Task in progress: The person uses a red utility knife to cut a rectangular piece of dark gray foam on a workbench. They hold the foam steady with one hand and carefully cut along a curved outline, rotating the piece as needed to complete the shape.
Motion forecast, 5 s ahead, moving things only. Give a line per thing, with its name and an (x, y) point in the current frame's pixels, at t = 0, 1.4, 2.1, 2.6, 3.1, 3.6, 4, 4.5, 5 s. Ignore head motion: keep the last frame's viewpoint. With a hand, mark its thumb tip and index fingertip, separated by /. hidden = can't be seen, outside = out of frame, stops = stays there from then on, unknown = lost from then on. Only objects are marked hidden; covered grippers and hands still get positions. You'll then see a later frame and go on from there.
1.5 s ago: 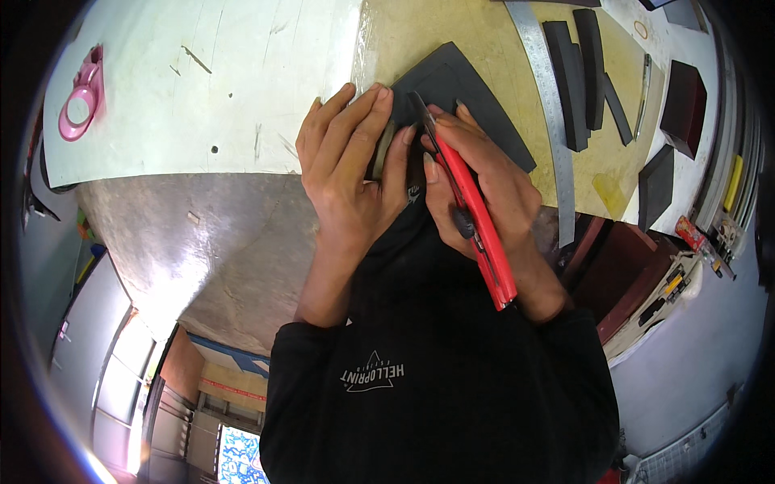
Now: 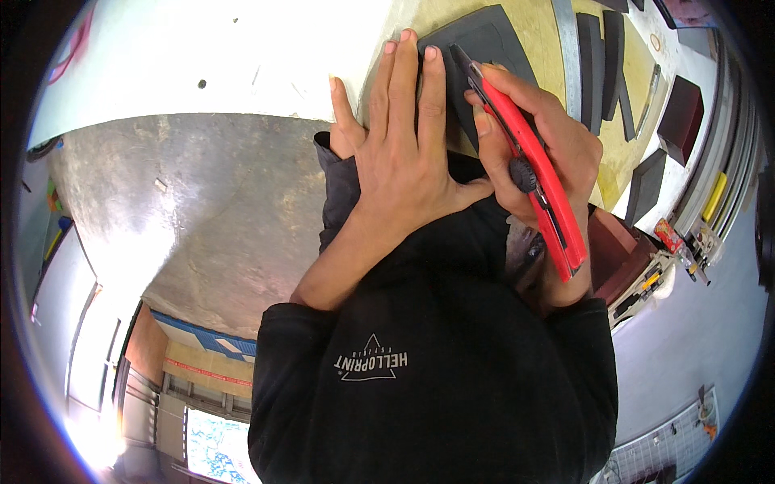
red utility knife: (530, 157) (560, 155) (547, 181) (540, 195) (550, 192) (547, 201) (538, 214) (536, 221) (536, 227)
dark gray rectangular foam piece: (478, 79) (480, 101) (481, 101) (484, 100) (485, 102) stops
left hand: (487, 160)/(435, 52) (456, 177)/(446, 41) (472, 160)/(447, 43) (473, 149)/(447, 43) (464, 168)/(456, 43) (459, 175)/(453, 43) (457, 169)/(444, 45) (460, 170)/(455, 47) (461, 188)/(451, 48)
right hand: (479, 120)/(486, 72) (507, 121)/(492, 82) (492, 143)/(500, 95) (493, 154)/(502, 108) (505, 153)/(501, 115) (506, 166)/(509, 129) (498, 175)/(507, 139) (501, 181)/(507, 149) (509, 189)/(504, 163)

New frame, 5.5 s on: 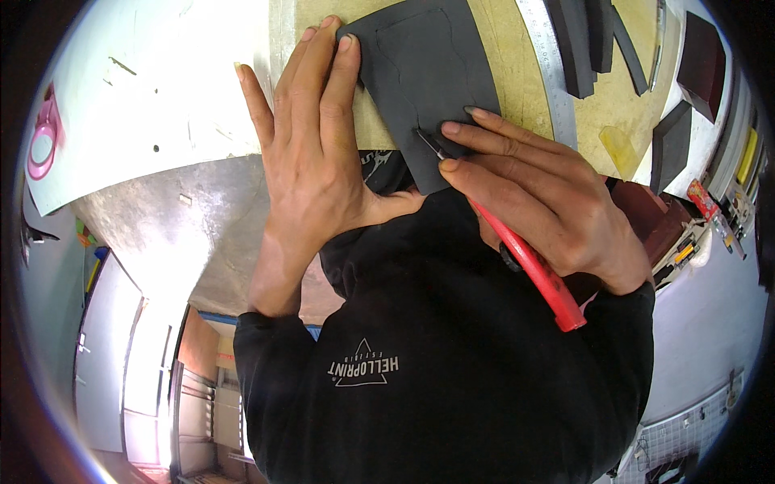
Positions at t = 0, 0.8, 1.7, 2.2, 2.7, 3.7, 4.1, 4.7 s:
red utility knife: (506, 230) (537, 224) (573, 237) (529, 164) (493, 156) (474, 156) (501, 151) (530, 144)
dark gray rectangular foam piece: (430, 87) (439, 88) (442, 89) (452, 79) stops
left hand: (441, 190)/(350, 36) (434, 192)/(378, 29) (425, 177)/(385, 26) (437, 170)/(379, 34) (440, 158)/(378, 33) (450, 141)/(381, 29) (449, 152)/(385, 29) (441, 160)/(384, 27)
right hand: (474, 210)/(450, 164) (500, 209)/(465, 168) (517, 216)/(480, 162) (477, 126)/(483, 64) (436, 102)/(465, 44) (426, 112)/(425, 43) (444, 117)/(426, 45) (463, 102)/(426, 50)

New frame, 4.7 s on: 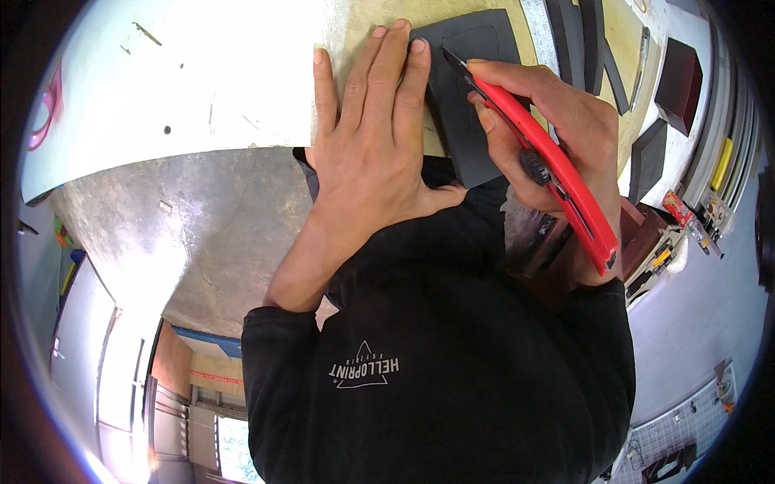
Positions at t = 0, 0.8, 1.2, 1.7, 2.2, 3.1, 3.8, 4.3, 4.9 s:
red utility knife: (545, 151) (540, 164) (532, 183) (534, 182) (541, 184) (532, 210) (535, 214) (539, 215) (543, 215)
left hand: (449, 170)/(425, 42) (447, 168)/(424, 41) (459, 156)/(432, 44) (463, 149)/(433, 36) (450, 167)/(438, 38) (461, 160)/(438, 39) (452, 172)/(436, 39) (455, 179)/(436, 40) (458, 186)/(437, 43)
right hand: (487, 115)/(469, 67) (484, 125)/(476, 82) (476, 155)/(484, 97) (484, 155)/(487, 101) (490, 151)/(490, 108) (486, 175)/(496, 129) (496, 182)/(498, 140) (504, 182)/(492, 152) (510, 186)/(493, 156)

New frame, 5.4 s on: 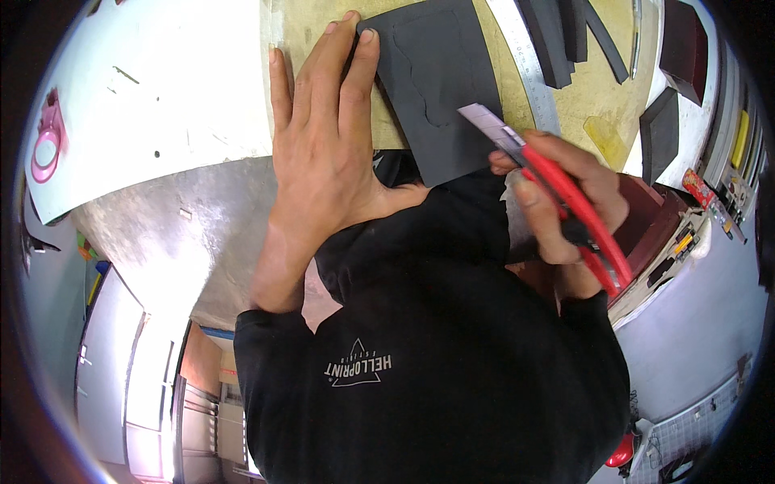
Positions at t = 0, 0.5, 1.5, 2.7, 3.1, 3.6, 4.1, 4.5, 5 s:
red utility knife: (555, 188) (559, 176) (605, 185) (567, 158) (564, 153) (560, 153) (542, 134) (544, 159) (528, 159)
dark gray rectangular foam piece: (437, 85) (432, 90) (413, 148) (451, 166) (445, 162) (439, 157) (432, 141) (370, 89) (369, 90)
left hand: (434, 178)/(372, 31) (416, 183)/(396, 47) (400, 210)/(392, 243) (386, 157)/(404, 145) (383, 153)/(403, 137) (377, 141)/(402, 122) (376, 137)/(379, 125) (324, 79)/(319, 69) (327, 85)/outside
right hand: (517, 185)/(521, 129) (526, 147)/(554, 105) (628, 207)/(613, 124) (500, 86)/(519, 43) (497, 82)/(513, 43) (494, 84)/(511, 43) (491, 71)/(513, 32) (491, 119)/(516, 65) (477, 123)/(530, 64)

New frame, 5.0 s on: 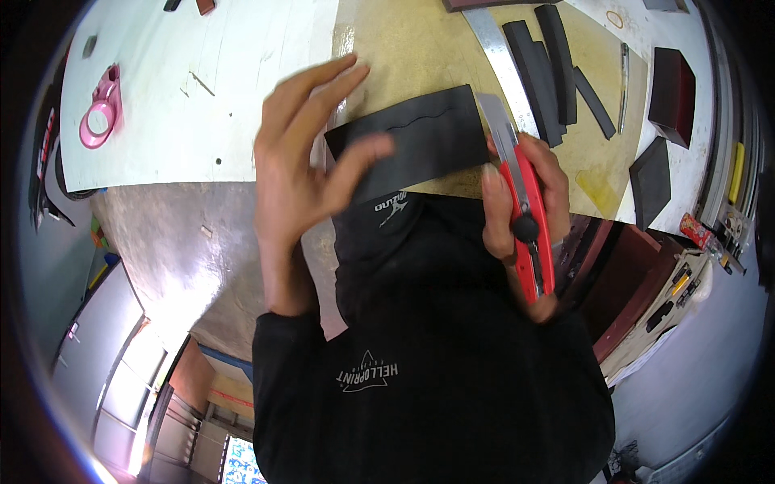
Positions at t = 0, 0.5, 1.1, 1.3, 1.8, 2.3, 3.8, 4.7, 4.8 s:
red utility knife: (522, 200) (441, 226) (513, 198) (487, 226) (507, 182) (502, 184) (508, 183) stops
dark gray rectangular foam piece: (412, 143) (425, 134) (401, 114) (393, 125) (404, 126) hidden (404, 126) stops
left hand: (381, 134)/(359, 64) (400, 189)/(370, 116) (346, 129)/(341, 87) (378, 144)/(364, 92) (398, 166)/(400, 93) unknown
right hand: (486, 173)/(525, 130) (411, 188)/(424, 160) (470, 162)/(487, 134) (447, 211)/(456, 178) (466, 161)/(456, 139) (457, 164)/(448, 142) (458, 158)/(442, 134) (449, 151)/(432, 121) (450, 152)/(436, 121)

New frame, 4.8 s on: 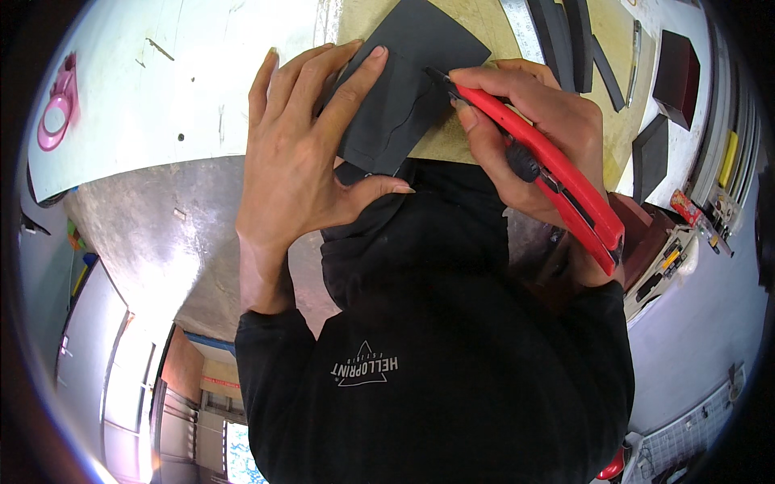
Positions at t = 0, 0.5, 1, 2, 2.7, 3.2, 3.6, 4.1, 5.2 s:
red utility knife: (540, 155) (606, 154) (523, 143) (456, 178) (437, 183) (437, 181) (446, 175) (457, 176) (483, 173)
dark gray rectangular foam piece: (403, 85) (407, 80) (422, 70) (437, 78) (434, 78) (433, 87) (428, 87) stops
left hand: (400, 186)/(390, 60) (388, 182)/(380, 57) (364, 125)/(374, 39) (354, 95)/(400, 48) (356, 104)/(396, 49) (356, 117)/(383, 62) (361, 120)/(384, 72) stops
right hand: (465, 115)/(453, 77) (529, 100)/(532, 52) (460, 113)/(464, 73) (411, 141)/(402, 107) (404, 147)/(383, 107) (405, 146)/(384, 116) (404, 155)/(388, 120) (410, 158)/(395, 123) (438, 148)/(424, 125)

